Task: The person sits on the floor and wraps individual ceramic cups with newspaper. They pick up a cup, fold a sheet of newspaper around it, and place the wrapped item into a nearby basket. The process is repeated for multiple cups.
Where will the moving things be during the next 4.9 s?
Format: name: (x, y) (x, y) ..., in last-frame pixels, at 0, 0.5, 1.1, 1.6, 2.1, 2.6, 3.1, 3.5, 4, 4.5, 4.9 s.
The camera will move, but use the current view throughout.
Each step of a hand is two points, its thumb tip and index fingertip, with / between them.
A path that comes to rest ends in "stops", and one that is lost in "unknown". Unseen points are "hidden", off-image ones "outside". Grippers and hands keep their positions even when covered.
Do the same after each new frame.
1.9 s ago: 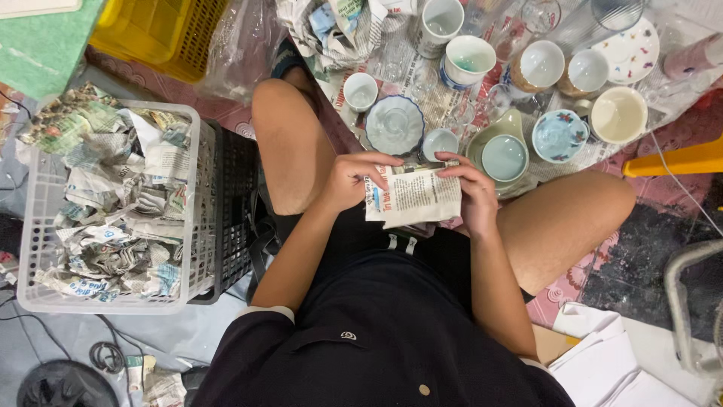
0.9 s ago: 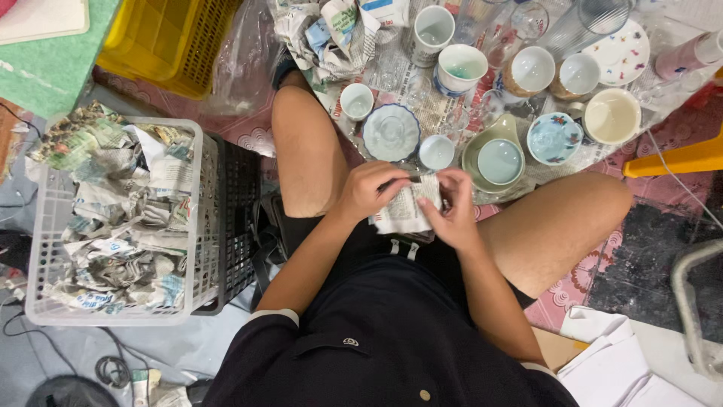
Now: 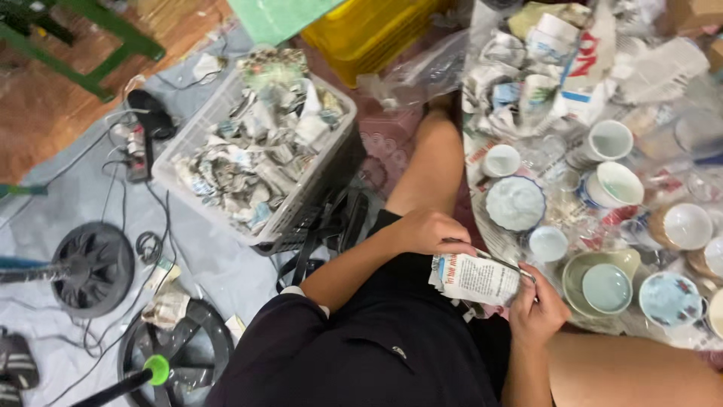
small newspaper piece with dark photo: (477, 279) (469, 268) (443, 216) (434, 227) (448, 240) (460, 255) (455, 255) (478, 236) (469, 238) (479, 248) (479, 253)
left hand: (468, 255)/(463, 250) (463, 258)/(470, 247) (424, 214)/(426, 195) (404, 209)/(410, 214) (431, 215)/(437, 214) (462, 242)/(464, 236) (462, 237)/(465, 230) (469, 234)/(473, 233) (469, 228)/(475, 221) (475, 266)/(502, 229) (473, 264)/(490, 241)
right hand: (528, 273)/(526, 265) (501, 254)/(504, 243) (465, 222)/(473, 226) (472, 222)/(452, 218) (481, 250)/(457, 247) (467, 256)/(470, 244) (469, 254)/(470, 244) (486, 246)/(488, 250) (479, 251)/(481, 255) (483, 255)/(485, 252) (474, 258)/(502, 247)

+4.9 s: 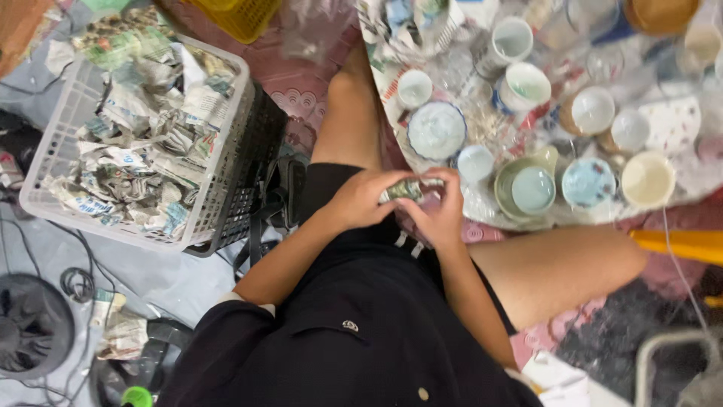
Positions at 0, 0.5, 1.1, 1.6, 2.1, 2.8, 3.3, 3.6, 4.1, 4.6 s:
small newspaper piece with dark photo: (407, 190) (385, 188) (238, 147) hidden hidden hidden hidden hidden hidden hidden
left hand: (405, 203)/(414, 175) (378, 197)/(379, 186) (238, 159)/(226, 143) (210, 138)/(219, 151) (211, 126)/(219, 152) (209, 151)/(198, 131) (241, 147)/(232, 149) (284, 152)/(255, 147) (584, 135)/(607, 120) (562, 77)/(563, 63)
right hand: (403, 197)/(427, 178) (402, 196)/(402, 179) (323, 189)/(304, 164) (301, 229)/(290, 228) (298, 236)/(289, 237) (297, 221)/(288, 223) (319, 208)/(306, 207) (364, 217)/(349, 207) (543, 173)/(535, 159) (587, 22)/outside

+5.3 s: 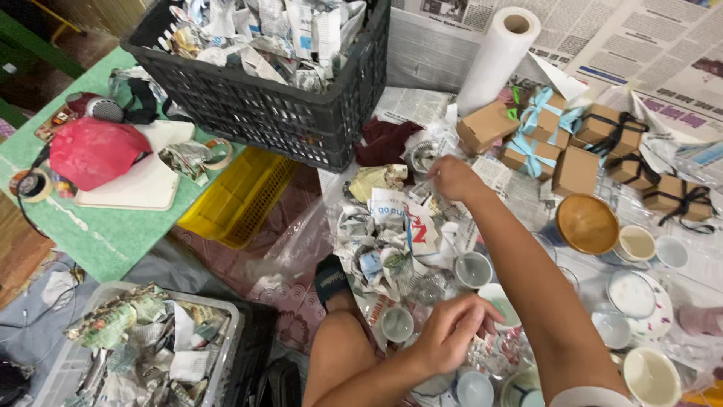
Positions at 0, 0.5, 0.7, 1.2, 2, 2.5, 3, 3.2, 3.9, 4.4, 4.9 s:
newspaper sheet with blue headline: (429, 151) (435, 146) (438, 142) (495, 308) (532, 366) (570, 385) (513, 350) (461, 352) (439, 391) (442, 386) (446, 395)
cream ceramic cup with blue logo: hidden hidden hidden hidden hidden (478, 338) (512, 388) outside (606, 360) outside outside
left hand: (481, 310)/(497, 319) (463, 301)/(487, 313) (479, 307)/(501, 318) (452, 290)/(502, 314) (522, 401)/(513, 328) (461, 312)/(489, 314) (496, 352)/(501, 346) (447, 304)/(443, 283) (417, 338)/(429, 294) (416, 336)/(427, 296) (426, 339)/(438, 309)
right hand: (436, 180)/(430, 177) (435, 176)/(427, 165) (449, 169)/(439, 159) (568, 394)/(548, 372) (533, 403)/(576, 367) (597, 403)/(660, 387) outside outside (599, 379)/(621, 376) outside outside

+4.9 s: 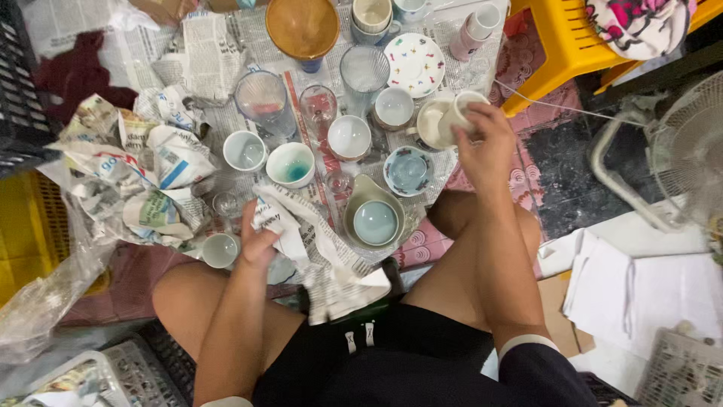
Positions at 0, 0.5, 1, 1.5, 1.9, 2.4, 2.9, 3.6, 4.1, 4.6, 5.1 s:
newspaper sheet with blue headline: (319, 254) (314, 240) (327, 220) (312, 211) (340, 219) (299, 207) (327, 191) (304, 165) (335, 172) (329, 181) (305, 202)
cream ceramic cup with blue logo: (465, 113) (448, 122) (460, 121) (443, 103) stops
left hand: (272, 230)/(267, 198) (272, 221)/(270, 190) (272, 200)/(272, 178) (264, 188)/(276, 160) (230, 192)/(263, 170) (256, 177)/(257, 171) (280, 189)/(284, 181) (253, 184)/(253, 170) (274, 205)/(274, 179) (273, 187)/(282, 184) (234, 171)/(248, 179)
right hand: (456, 126)/(464, 114) (441, 137)/(446, 124) (450, 137)/(453, 128) (360, 199)/(347, 131) (342, 159)/(339, 143) (350, 171)/(346, 149) (375, 133)/(356, 136) (360, 140)/(356, 135) (384, 135)/(381, 131) (366, 142)/(363, 138) (371, 162)/(342, 136)

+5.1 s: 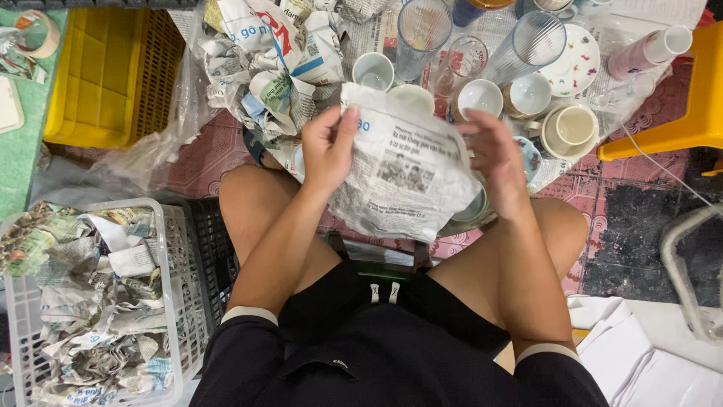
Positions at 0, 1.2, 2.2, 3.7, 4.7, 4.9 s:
newspaper sheet with blue headline: (404, 167) (424, 116) (413, 171) (401, 174) (424, 165) (421, 166)
left hand: (355, 109)/(360, 121) (374, 134)/(377, 123) (340, 128)/(356, 122) (388, 161)/(389, 137) (368, 137)/(369, 131) (367, 124)/(367, 124)
right hand: (507, 158)/(478, 119) (470, 141)/(470, 129) (479, 157)/(461, 158) (437, 180)/(449, 140) (490, 145)/(490, 141) (474, 141)/(494, 120)

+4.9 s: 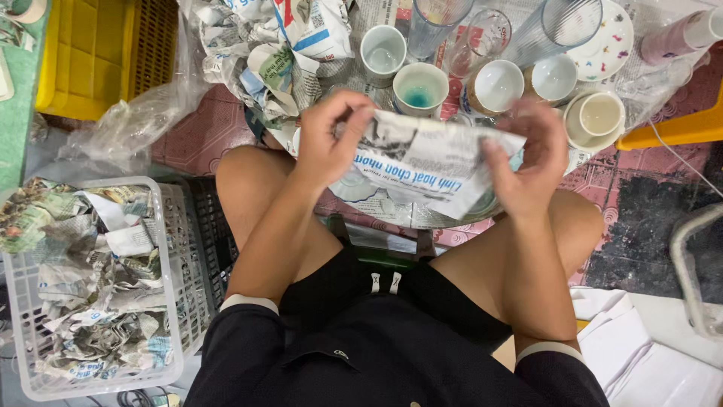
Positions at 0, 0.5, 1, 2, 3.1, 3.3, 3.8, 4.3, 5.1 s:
newspaper sheet with blue headline: (429, 161) (423, 170) (442, 114) (448, 145) (437, 176) (438, 176) (441, 140) (436, 150) (427, 144)
left hand: (372, 112)/(372, 112) (402, 153)/(404, 118) (407, 139)/(411, 126) (380, 146)/(404, 144) (429, 165)/(423, 143) (426, 163)/(409, 159) (421, 141)/(421, 129) (404, 142)/(419, 128) (401, 128)/(397, 125)
right hand: (489, 135)/(511, 111) (457, 163)/(463, 158) (479, 145)/(479, 133) (486, 127)/(509, 94) (481, 134)/(480, 132) (488, 127)/(487, 127) (459, 154)/(466, 127) (463, 147)/(467, 127) (467, 151)/(473, 114)

